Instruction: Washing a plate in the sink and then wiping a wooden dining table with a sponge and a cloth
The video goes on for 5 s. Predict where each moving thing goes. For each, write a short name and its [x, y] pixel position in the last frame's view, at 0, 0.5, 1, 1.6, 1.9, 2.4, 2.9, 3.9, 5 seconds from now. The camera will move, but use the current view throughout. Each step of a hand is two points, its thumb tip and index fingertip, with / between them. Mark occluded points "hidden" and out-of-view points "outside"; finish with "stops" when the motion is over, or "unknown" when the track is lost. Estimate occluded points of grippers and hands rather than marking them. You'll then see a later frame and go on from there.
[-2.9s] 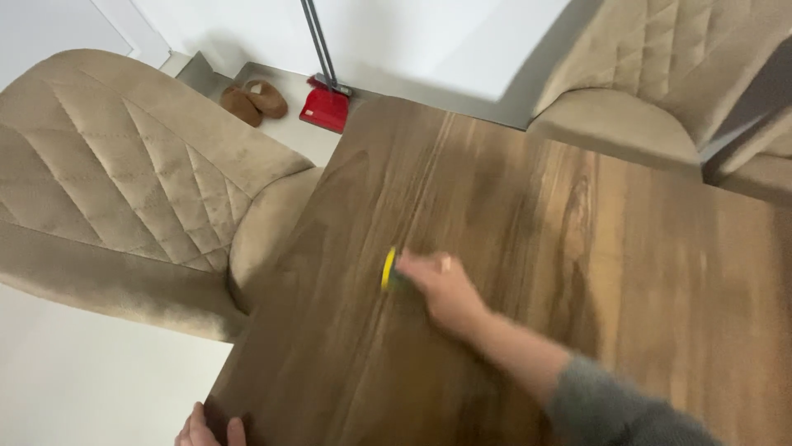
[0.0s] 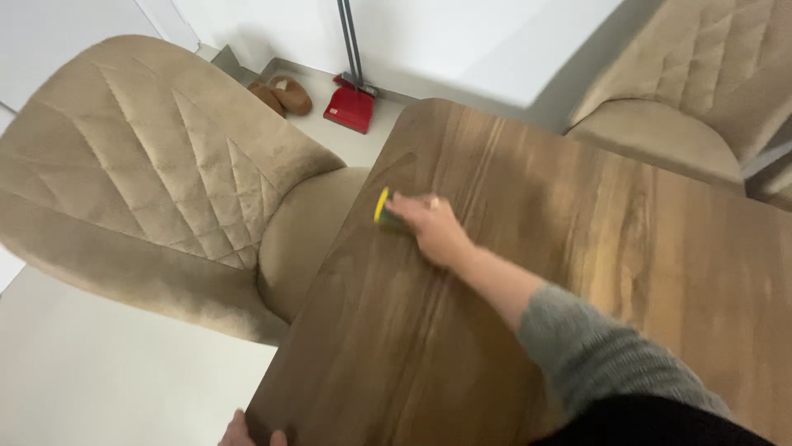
yellow and green sponge: [389, 208] outside [485, 297] outside outside [363, 353] outside outside outside
left hand: [280, 435]/[234, 411] [237, 442]/[214, 418] outside outside outside outside outside outside outside
right hand: [432, 222]/[387, 203] outside [505, 310]/[499, 281] outside outside [389, 368]/[371, 335] outside outside outside

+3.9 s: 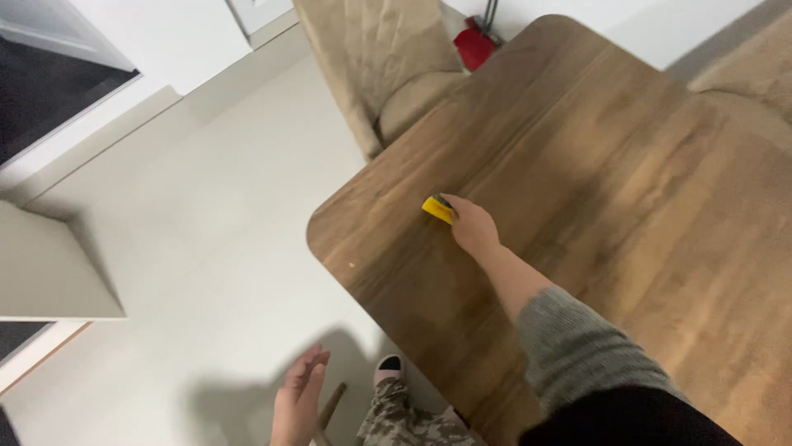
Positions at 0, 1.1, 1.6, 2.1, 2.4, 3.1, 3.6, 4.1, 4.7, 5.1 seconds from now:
yellow and green sponge: [439, 208] [522, 415] [364, 241] [503, 335] [550, 384] [552, 348] [715, 391] [558, 364] [596, 381] [585, 406]
left hand: [317, 367]/[320, 352] [348, 362]/[353, 345] [321, 378]/[322, 360] [358, 363]/[361, 347] [420, 351]/[415, 333] [419, 359]/[412, 332] stops
right hand: [457, 209]/[444, 195] [538, 413]/[516, 417] [390, 237]/[354, 231] [539, 329]/[494, 328] [582, 388]/[544, 369] [586, 387]/[551, 336] [724, 403]/[731, 385] [571, 385]/[563, 350] [610, 417]/[611, 378] [585, 431]/[606, 398]

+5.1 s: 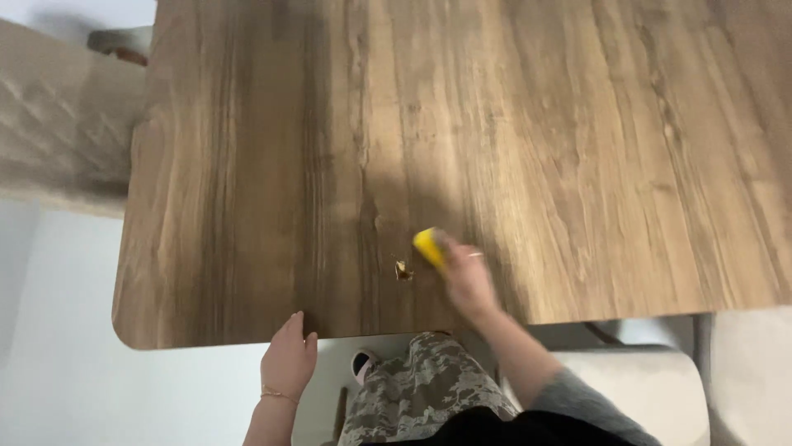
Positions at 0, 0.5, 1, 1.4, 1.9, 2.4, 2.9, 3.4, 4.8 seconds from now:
yellow and green sponge: [431, 247] [623, 273] [420, 276] [468, 268] [392, 251] [390, 280] [380, 269] [386, 272] [335, 252]
left hand: [311, 334]/[299, 316] [309, 328]/[299, 307] [315, 332]/[304, 307] [315, 328]/[304, 305] [315, 334]/[304, 309] [314, 337]/[303, 311] [302, 342]/[297, 319] [294, 341]/[291, 318] [241, 352]/[247, 333]
right hand: [445, 261]/[436, 228] [629, 283]/[642, 271] [423, 289]/[433, 266] [470, 281]/[485, 262] [374, 258]/[395, 240] [408, 296]/[392, 285] [377, 273]/[375, 259] [390, 276]/[383, 262] [341, 249]/[341, 235]

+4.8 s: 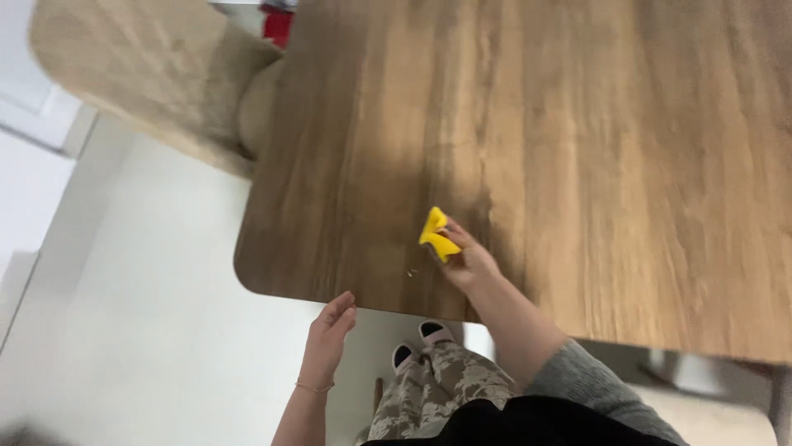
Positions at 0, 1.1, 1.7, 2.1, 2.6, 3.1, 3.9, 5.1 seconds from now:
yellow and green sponge: [438, 235] [395, 308] [349, 278] [201, 329] outside outside outside hidden
left hand: [351, 311]/[350, 295] [402, 305]/[419, 307] [341, 291]/[358, 287] [219, 347]/[241, 330] outside outside outside unknown
right hand: [447, 233]/[445, 220] [407, 314]/[396, 311] [343, 274]/[333, 262] [190, 327]/[179, 314] outside outside outside unknown

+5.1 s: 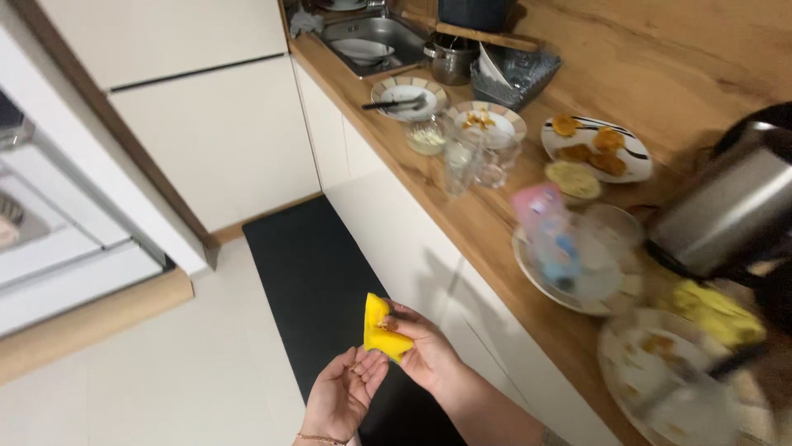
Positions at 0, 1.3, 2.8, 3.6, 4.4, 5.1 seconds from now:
yellow and green sponge: [384, 330] [425, 116] [378, 19] hidden hidden hidden
grey cloth: [304, 22] [304, 22] [369, 86] [366, 342] outside hidden
left hand: [354, 351]/[370, 348] [377, 65]/[375, 53] outside [364, 294]/[408, 300] outside outside
right hand: [384, 319]/[379, 304] [428, 116]/[431, 109] [349, 21]/[360, 29] [336, 309]/[354, 370] outside unknown

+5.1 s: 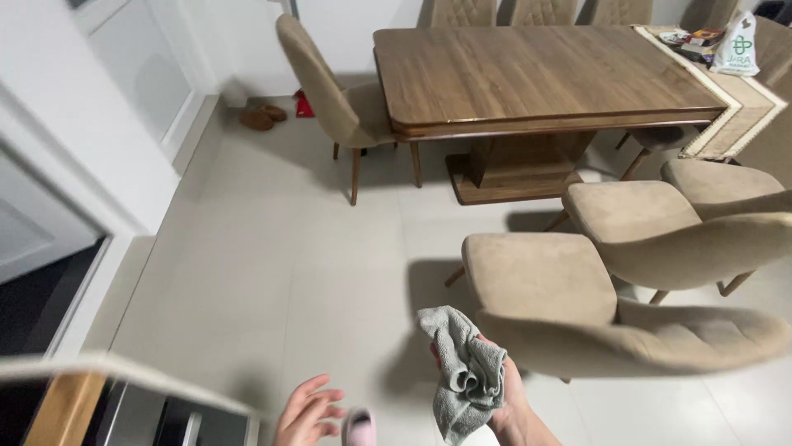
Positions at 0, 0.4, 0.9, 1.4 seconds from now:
grey cloth: [464, 374] [443, 257] [453, 159] [412, 92]
left hand: [323, 400]/[325, 379] [304, 263]/[307, 258] [358, 151]/[361, 153] [381, 119]/[381, 122]
right hand: [478, 340]/[456, 341] [460, 228]/[445, 230] [463, 138]/[454, 140] [406, 106]/[413, 89]

